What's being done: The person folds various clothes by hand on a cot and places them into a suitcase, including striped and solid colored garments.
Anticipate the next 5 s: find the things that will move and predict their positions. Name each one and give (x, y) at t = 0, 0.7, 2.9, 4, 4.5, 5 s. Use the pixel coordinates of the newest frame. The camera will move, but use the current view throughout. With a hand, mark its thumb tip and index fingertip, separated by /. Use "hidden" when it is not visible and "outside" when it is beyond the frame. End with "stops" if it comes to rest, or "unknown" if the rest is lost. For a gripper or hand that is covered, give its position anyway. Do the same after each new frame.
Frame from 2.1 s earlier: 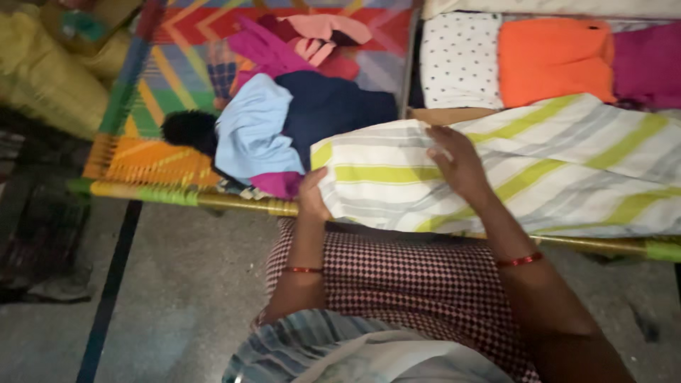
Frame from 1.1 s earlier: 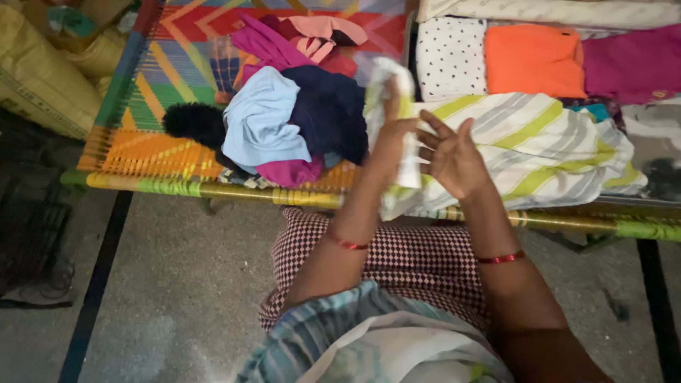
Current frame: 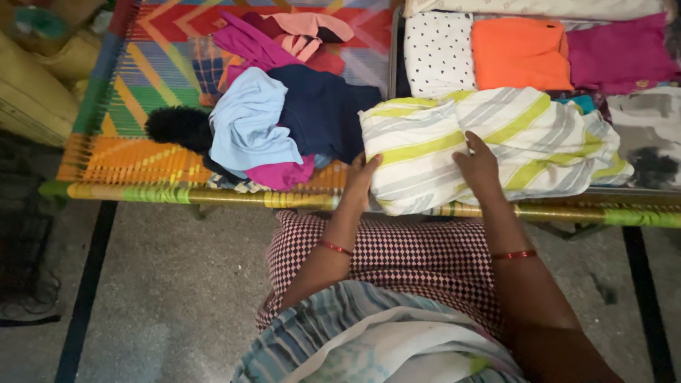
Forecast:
white garment with lime and grey stripes: (492, 144) (501, 140) (635, 200) (461, 265) (445, 248) (488, 236)
left hand: (381, 156)/(380, 150) (427, 153)/(421, 128) (579, 134)/(658, 104) (429, 268)/(427, 257) (440, 234)/(450, 203) (523, 159)/(550, 146)
right hand: (455, 156)/(469, 134) (442, 191)/(447, 150) outside (510, 316)/(492, 290) (458, 227)/(462, 212) (558, 187)/(601, 141)

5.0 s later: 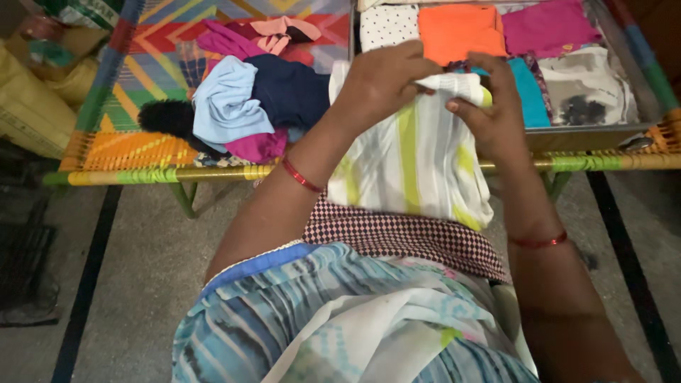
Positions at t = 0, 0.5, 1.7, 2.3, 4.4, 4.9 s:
white garment with lime and grey stripes: (410, 154) (415, 193) (414, 204) (414, 208) (411, 81) (533, 71)
left hand: (422, 87)/(435, 73) (404, 253)/(407, 237) (387, 170)/(370, 158) (403, 183)/(406, 165) unknown
right hand: (451, 107)/(470, 67) (456, 234)/(434, 232) (422, 212)/(421, 203) (419, 215)/(407, 202) (537, 148)/(547, 135) outside

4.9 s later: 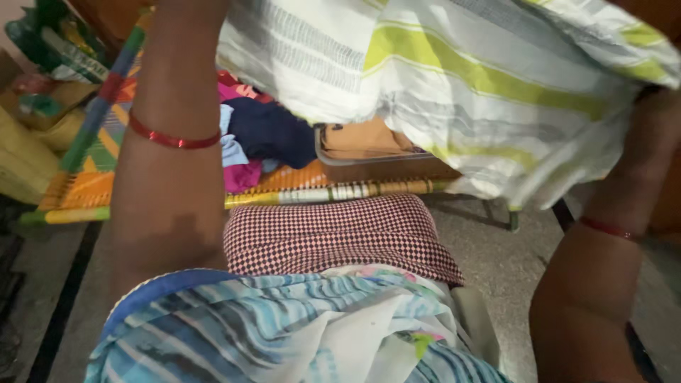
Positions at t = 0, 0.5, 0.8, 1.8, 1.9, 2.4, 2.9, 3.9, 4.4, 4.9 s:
white garment with lime and grey stripes: (458, 90) (407, 87) (371, 128) (360, 130) (359, 127) (336, 113) (363, 141) (354, 130) (353, 115) (342, 120)
right hand: (650, 59)/(638, 53) (500, 36)/(506, 11) (404, 121)/(406, 100) (458, 95)/(459, 95) (459, 84)/(461, 82) (450, 47)/(448, 44) (540, 120)/(543, 118) (506, 165)/(506, 168) (524, 85)/(522, 81) (447, 117)/(450, 108)

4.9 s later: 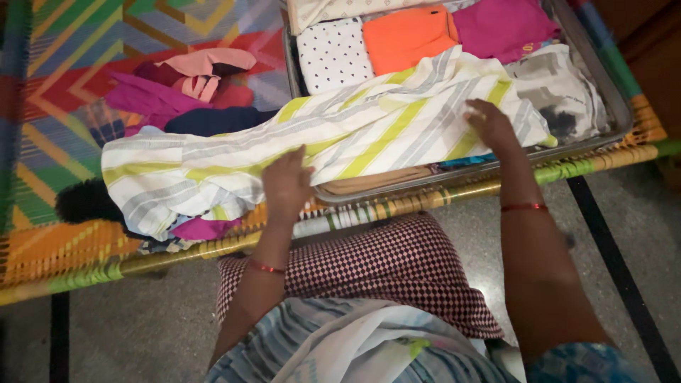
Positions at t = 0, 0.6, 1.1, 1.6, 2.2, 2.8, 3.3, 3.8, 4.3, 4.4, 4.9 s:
left hand: (311, 169)/(301, 146) (311, 153)/(311, 142) (358, 159)/(361, 137) (355, 160)/(357, 139) (356, 160)/(358, 140) (356, 146)/(354, 115) (337, 122)/(345, 112) (345, 150)/(337, 121) (375, 161)/(364, 132) (370, 153)/(361, 132) (344, 105)/(347, 103)
right hand: (467, 115)/(471, 100) (457, 95)/(455, 78) (451, 64)/(462, 59) (472, 23)/(481, 18) (494, 135)/(495, 130) (515, 84)/(514, 72) (541, 97)/(540, 85) (513, 121)/(509, 120) (453, 130)/(458, 111) (458, 129)/(464, 111) (470, 86)/(470, 88)

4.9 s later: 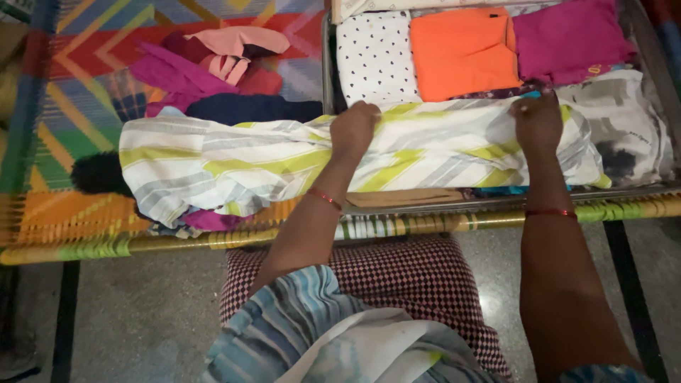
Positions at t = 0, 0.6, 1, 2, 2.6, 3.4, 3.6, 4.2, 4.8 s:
white garment with lime and grey stripes: (356, 152) (369, 152) (321, 160) (324, 156) (330, 165) (326, 172) (319, 171) (295, 198) (287, 204)
left hand: (374, 119)/(377, 116) (385, 149)/(377, 116) (235, 193)/(224, 183) (254, 196)/(275, 200) (158, 195)/(179, 164) (117, 211)/(136, 183) (132, 197)/(153, 179) (187, 185)/(176, 166) (63, 176)/(71, 152)
right hand: (515, 110)/(515, 112) (468, 141)/(482, 118) (450, 165)/(457, 147) (260, 190)/(228, 158) (258, 172)/(230, 160) (277, 220)/(266, 202) (281, 224)/(268, 206) (217, 241)/(207, 181) (153, 246)/(118, 213)

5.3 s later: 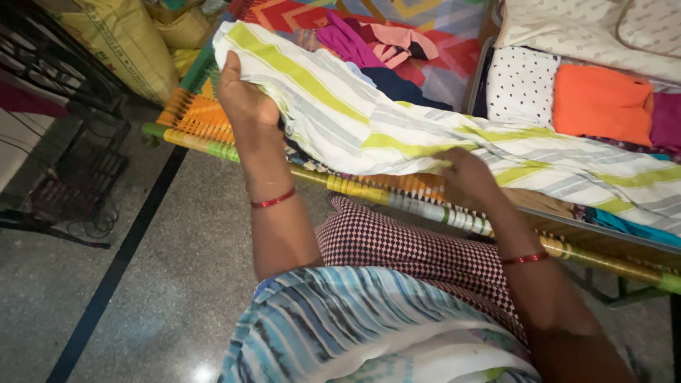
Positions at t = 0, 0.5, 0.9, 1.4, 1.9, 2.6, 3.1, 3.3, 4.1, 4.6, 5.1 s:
white garment with lime and grey stripes: (458, 144) (459, 153) (481, 161) (459, 150) (458, 145) (444, 138) (440, 138) (432, 142) (412, 132) (412, 132) (411, 125)
left hand: (230, 52)/(247, 33) (312, 57)/(338, 49) (358, 57)/(388, 58) (309, 27)/(312, 15) (272, 36)/(278, 32) (246, 84)/(249, 77) (247, 106)/(244, 100) (244, 106)/(240, 99) (239, 96)/(230, 91) (235, 96)/(228, 93) (221, 90)/(218, 84)
right hand: (440, 170)/(436, 157) (443, 132)/(441, 104) (427, 120)/(403, 106) (517, 31)/(516, 18) unknown

